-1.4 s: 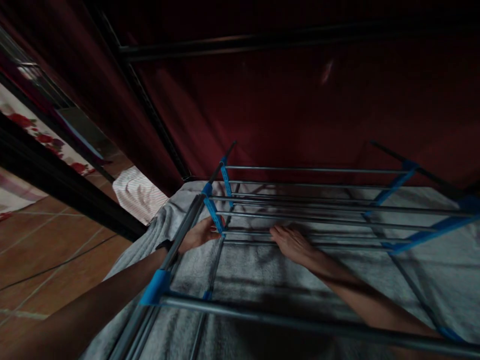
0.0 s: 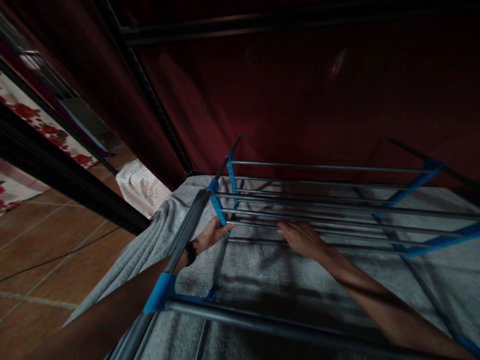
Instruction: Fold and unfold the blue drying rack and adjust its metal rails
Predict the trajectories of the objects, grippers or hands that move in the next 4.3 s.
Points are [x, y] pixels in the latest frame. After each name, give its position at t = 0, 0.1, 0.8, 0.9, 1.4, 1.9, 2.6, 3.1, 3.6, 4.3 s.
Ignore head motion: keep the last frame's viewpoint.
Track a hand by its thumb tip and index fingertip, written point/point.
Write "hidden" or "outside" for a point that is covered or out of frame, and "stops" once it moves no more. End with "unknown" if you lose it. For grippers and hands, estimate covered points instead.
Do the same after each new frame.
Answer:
metal rack with blue connectors: [311, 238] [311, 238] [312, 239] [312, 239] [313, 237] [311, 236] [312, 235] [311, 235] [312, 245] [317, 248]
left hand: [235, 225]/[228, 224] [235, 225]/[228, 224] [236, 225]/[227, 225] [236, 225]/[228, 225] [233, 234]/[231, 224] [233, 239]/[232, 230] [235, 237]/[232, 231] [235, 236]/[231, 231] [237, 235]/[233, 231] [240, 233]/[233, 229]
right hand: [279, 233]/[280, 234] [280, 233]/[280, 234] [279, 230]/[277, 231] [280, 232]/[275, 229] [267, 246]/[264, 243] [263, 240]/[258, 241] [258, 240]/[257, 238] [258, 237]/[255, 237] [265, 239]/[263, 234] [290, 240]/[290, 242]

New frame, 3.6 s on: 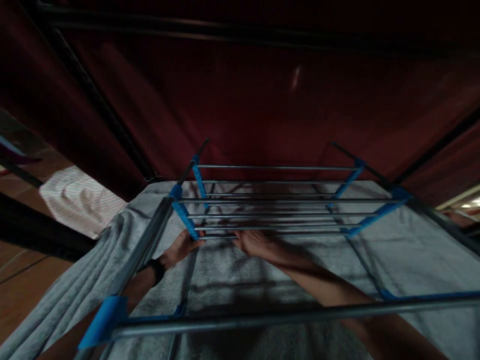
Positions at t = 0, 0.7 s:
right hand: [236, 241]/[234, 237] [260, 238]/[261, 240]

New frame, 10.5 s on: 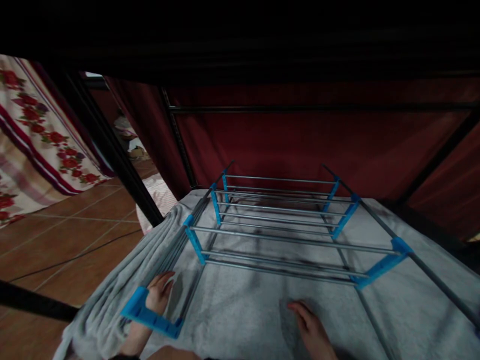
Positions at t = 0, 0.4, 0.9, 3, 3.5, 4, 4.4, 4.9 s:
gray metal rod: hidden hidden hidden hidden hidden hidden [274, 337] [285, 320]

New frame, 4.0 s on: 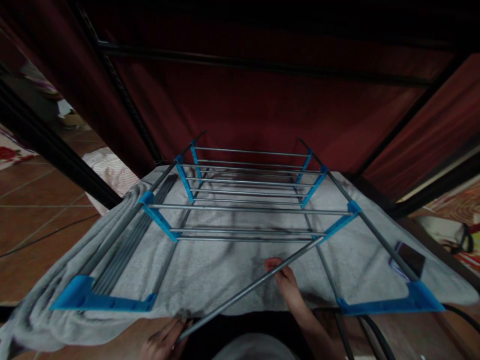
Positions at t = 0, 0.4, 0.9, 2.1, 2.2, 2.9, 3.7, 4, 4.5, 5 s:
gray metal rod: hidden [245, 294] [256, 279] [253, 273] [254, 274] [251, 267] [240, 252] [237, 249] [236, 245] [239, 242]
right hand: [272, 268]/[267, 267] [276, 281]/[271, 274] [284, 271]/[279, 271] [267, 283]/[262, 273] [267, 285]/[260, 277] [266, 272]/[261, 266] [267, 254]/[262, 249] [263, 250]/[258, 244] [264, 244]/[260, 238] [266, 241]/[262, 235]

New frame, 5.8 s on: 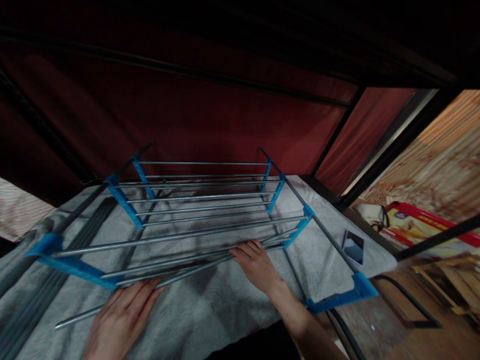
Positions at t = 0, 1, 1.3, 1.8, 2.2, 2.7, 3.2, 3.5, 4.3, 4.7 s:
gray metal rod: [201, 267] [210, 257] [214, 255] [215, 252] [217, 248] [211, 255] stops
left hand: [152, 302]/[161, 285] [145, 285]/[154, 268] [90, 305]/[87, 300] [38, 283]/[73, 273] [45, 265]/[83, 266] [31, 269]/[90, 267] [35, 270]/[87, 269] [40, 270]/[85, 270] [83, 267]/[86, 263] [82, 269]/[78, 261]
right hand: [234, 260]/[229, 254] [216, 260]/[202, 255] [216, 260]/[204, 256] [214, 260]/[203, 255] [213, 257]/[203, 252] [183, 266]/[169, 258] [114, 279]/[107, 271] [108, 279]/[89, 272] [96, 277]/[97, 280] [97, 276]/[99, 280]

